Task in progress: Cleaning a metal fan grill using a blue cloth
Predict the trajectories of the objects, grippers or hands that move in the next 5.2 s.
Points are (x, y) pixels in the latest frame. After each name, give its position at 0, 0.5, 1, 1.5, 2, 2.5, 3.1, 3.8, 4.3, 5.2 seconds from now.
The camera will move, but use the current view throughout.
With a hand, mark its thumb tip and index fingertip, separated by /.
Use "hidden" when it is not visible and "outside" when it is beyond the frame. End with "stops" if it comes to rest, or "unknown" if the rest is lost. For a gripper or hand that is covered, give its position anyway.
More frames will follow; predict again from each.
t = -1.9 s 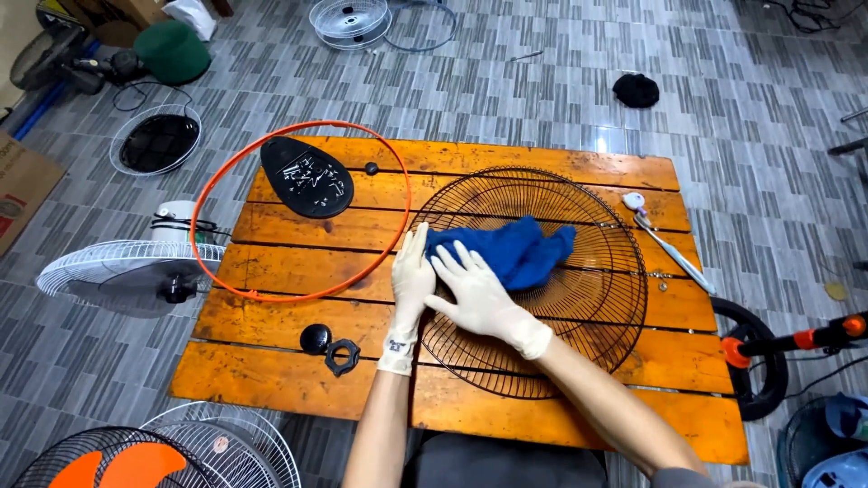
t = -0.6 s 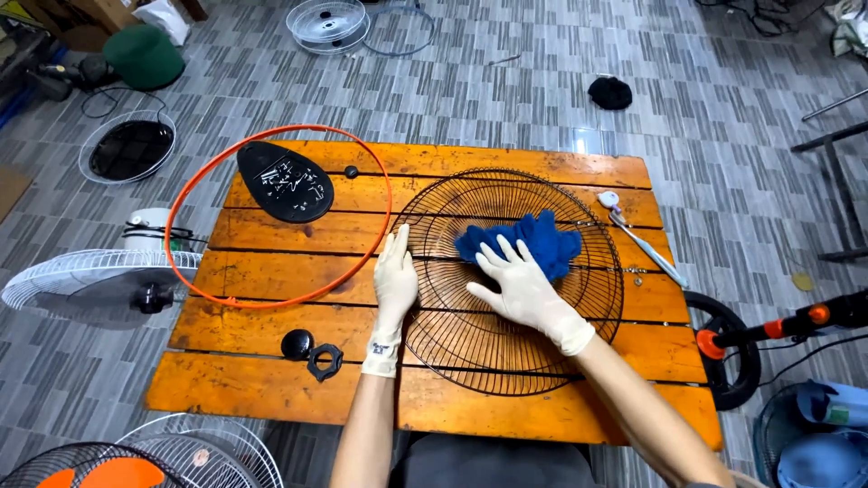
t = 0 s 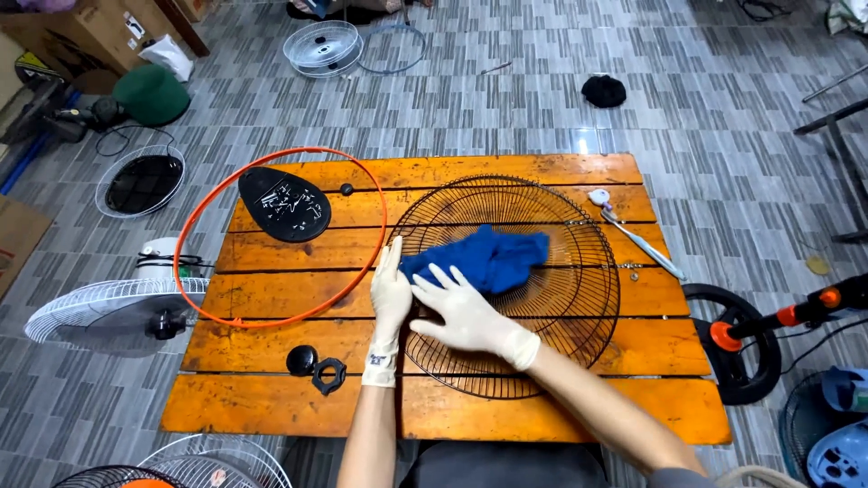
blue cloth: (480, 260) (500, 257) (497, 256) (486, 273) (503, 262) (511, 256) (507, 267) (512, 251) (492, 257) (452, 245)
right hand: (411, 320)/(410, 285) (441, 314)/(447, 281) (451, 314)/(451, 284) (422, 354)/(427, 319) (452, 335)/(458, 303) (473, 310)/(476, 280) (482, 344)/(481, 308) (448, 318)/(447, 281) (492, 319)/(471, 309) (420, 258)/(413, 245)

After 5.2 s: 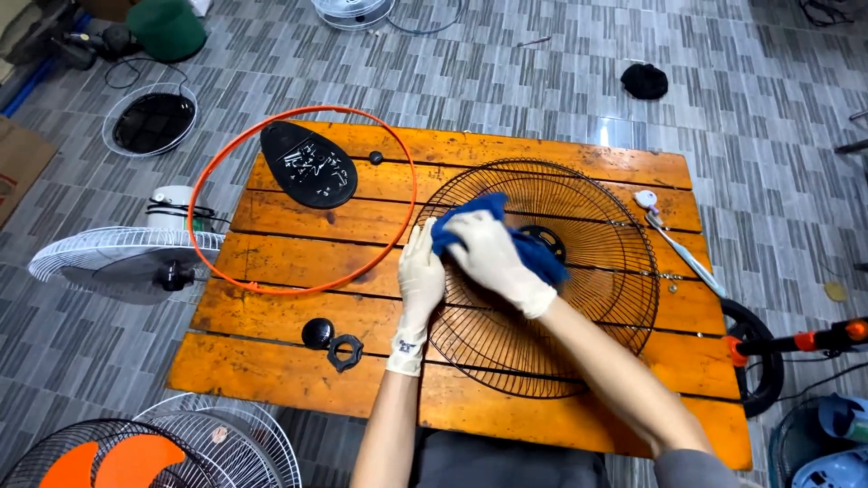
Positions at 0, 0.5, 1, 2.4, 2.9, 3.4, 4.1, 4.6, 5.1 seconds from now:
blue cloth: (491, 235) (507, 280) (507, 258) (474, 249) (474, 246) (476, 244) stops
right hand: (455, 244)/(449, 229) (493, 325)/(486, 303) (488, 292)/(484, 269) (457, 292)/(450, 274) (466, 279)/(456, 262) (474, 279)/(464, 262) (463, 277)/(454, 255) (461, 273)/(456, 249) (452, 264)/(449, 243)

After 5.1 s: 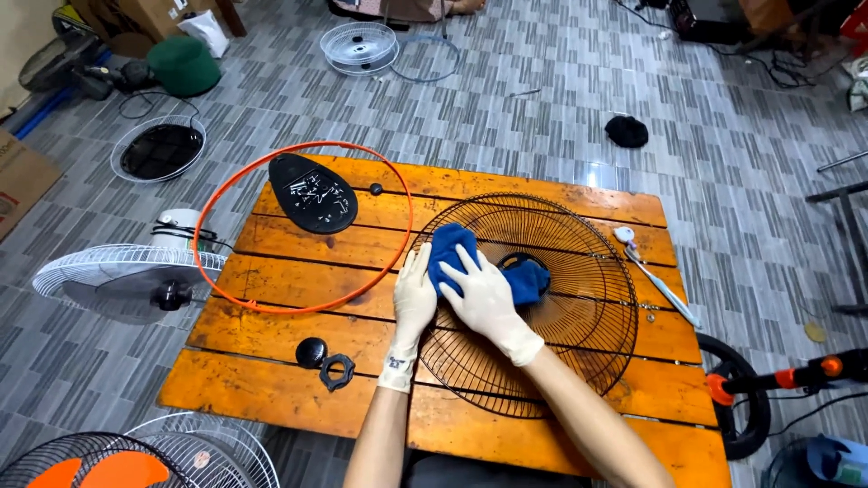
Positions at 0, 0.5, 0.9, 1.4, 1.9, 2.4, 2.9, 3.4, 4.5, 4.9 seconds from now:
blue cloth: (471, 264) (473, 265) (470, 261) (471, 259) (473, 256) (475, 255) (473, 252) (474, 249) (482, 245) (479, 240)
right hand: (443, 286)/(441, 266) (448, 284)/(450, 264) (442, 280)/(445, 259) (445, 276)/(448, 256) (442, 272)/(446, 250) (449, 269)/(450, 248) (445, 262)/(448, 242) (451, 262)/(452, 242) (459, 256)/(461, 240) (456, 250)/(457, 232)

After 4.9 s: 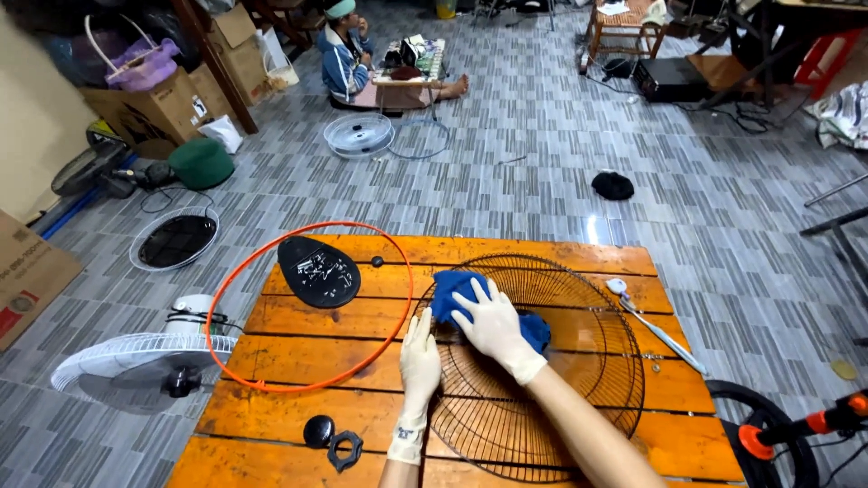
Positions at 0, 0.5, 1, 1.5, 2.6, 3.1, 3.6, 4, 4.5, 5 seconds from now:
right hand: (453, 315)/(453, 297) (448, 311)/(451, 294) (457, 311)/(461, 294) (454, 306)/(457, 286) (457, 297)/(460, 280) (461, 300)/(465, 281) (465, 300)/(469, 280) (467, 297)/(471, 278) (465, 293)/(468, 277) (471, 295)/(476, 277)

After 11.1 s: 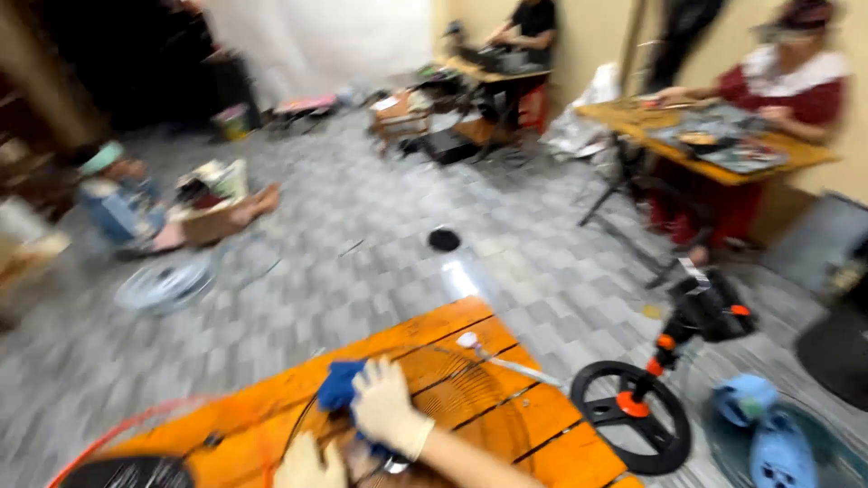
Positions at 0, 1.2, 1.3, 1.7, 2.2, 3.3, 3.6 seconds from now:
right hand: (354, 400)/(362, 385) (353, 396)/(359, 370) (351, 392)/(358, 368) (353, 393)/(365, 370) stops

